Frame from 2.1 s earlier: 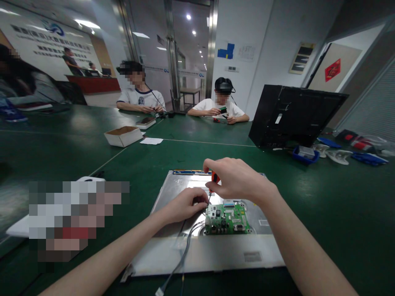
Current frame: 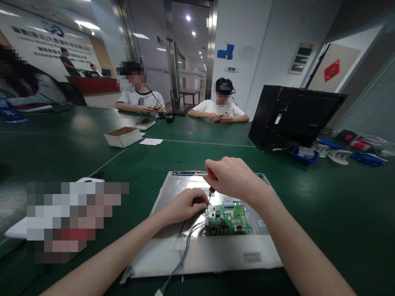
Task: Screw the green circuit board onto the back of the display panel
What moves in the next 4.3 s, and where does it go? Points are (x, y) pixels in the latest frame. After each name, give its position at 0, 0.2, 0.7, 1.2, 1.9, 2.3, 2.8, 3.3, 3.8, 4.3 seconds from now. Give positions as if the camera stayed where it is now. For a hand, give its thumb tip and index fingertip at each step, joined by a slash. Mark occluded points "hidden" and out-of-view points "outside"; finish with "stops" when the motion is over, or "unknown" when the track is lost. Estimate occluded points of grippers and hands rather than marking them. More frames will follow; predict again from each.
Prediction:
right hand: (207, 176)/(211, 176) (210, 177)/(212, 176) (213, 185)/(207, 177) (204, 178)/(211, 183) (202, 178)/(213, 176) (212, 182)/(210, 177) (210, 182)/(206, 175) (211, 183)/(208, 177) (207, 182)/(208, 180) (203, 179)/(212, 185)

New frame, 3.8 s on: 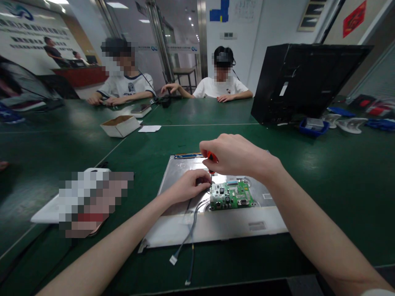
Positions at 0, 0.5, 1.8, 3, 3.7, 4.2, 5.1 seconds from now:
right hand: (205, 161)/(206, 160) (201, 159)/(211, 164) (197, 163)/(208, 159) (201, 163)/(207, 156) (204, 163)/(207, 156) (211, 163)/(205, 158) (212, 164)/(205, 159)

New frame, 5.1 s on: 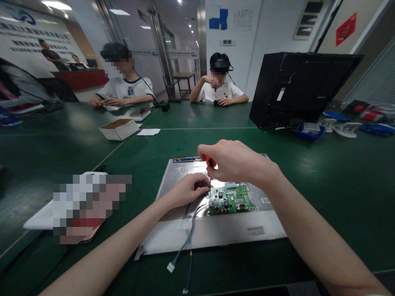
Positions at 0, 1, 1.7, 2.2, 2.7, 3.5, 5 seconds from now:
right hand: (210, 168)/(204, 163) (210, 164)/(205, 160) (208, 165)/(206, 159) (207, 170)/(201, 162) (210, 166)/(206, 161) (203, 164)/(209, 160) (200, 163)/(207, 161)

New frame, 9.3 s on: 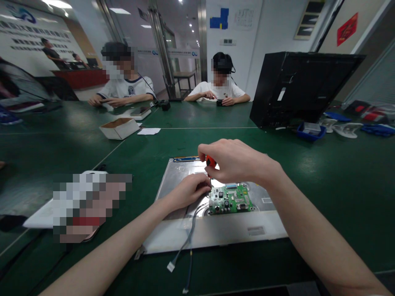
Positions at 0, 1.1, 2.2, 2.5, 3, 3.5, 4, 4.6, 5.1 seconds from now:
red and black screwdriver: (210, 167) (212, 165) (215, 161) (215, 162) (217, 161) (218, 161) (220, 167) (222, 185) (215, 188)
left hand: (210, 188)/(209, 190) (209, 188)/(209, 191) (204, 182)/(208, 183) (203, 182)/(204, 184) (206, 189)/(206, 191) (212, 214)/(211, 214) (212, 212)/(212, 215) (211, 218)/(212, 216) (209, 216)/(210, 215)
right hand: (209, 169)/(204, 163) (208, 162)/(207, 157) (212, 156)/(212, 152) (211, 157)/(211, 153) (214, 157)/(213, 152) (214, 158)/(213, 151) (213, 166)/(212, 157) (217, 192)/(219, 188) (211, 193)/(211, 189)

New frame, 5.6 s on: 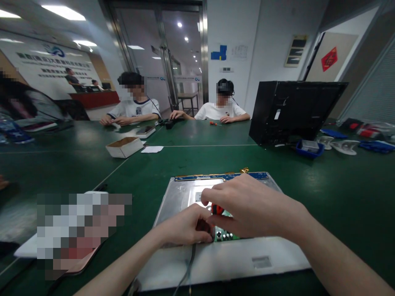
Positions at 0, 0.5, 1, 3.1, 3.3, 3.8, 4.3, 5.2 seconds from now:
left hand: (210, 245)/(210, 243) (211, 243)/(212, 240) (212, 243)/(213, 239) (212, 242)/(214, 235) (212, 242)/(214, 237) stops
right hand: (213, 218)/(215, 215) (212, 222)/(213, 218) (211, 222)/(213, 218) (213, 230)/(211, 220) (216, 227)/(212, 219) (219, 231)/(212, 220) (220, 232)/(213, 221) (211, 221)/(212, 215)

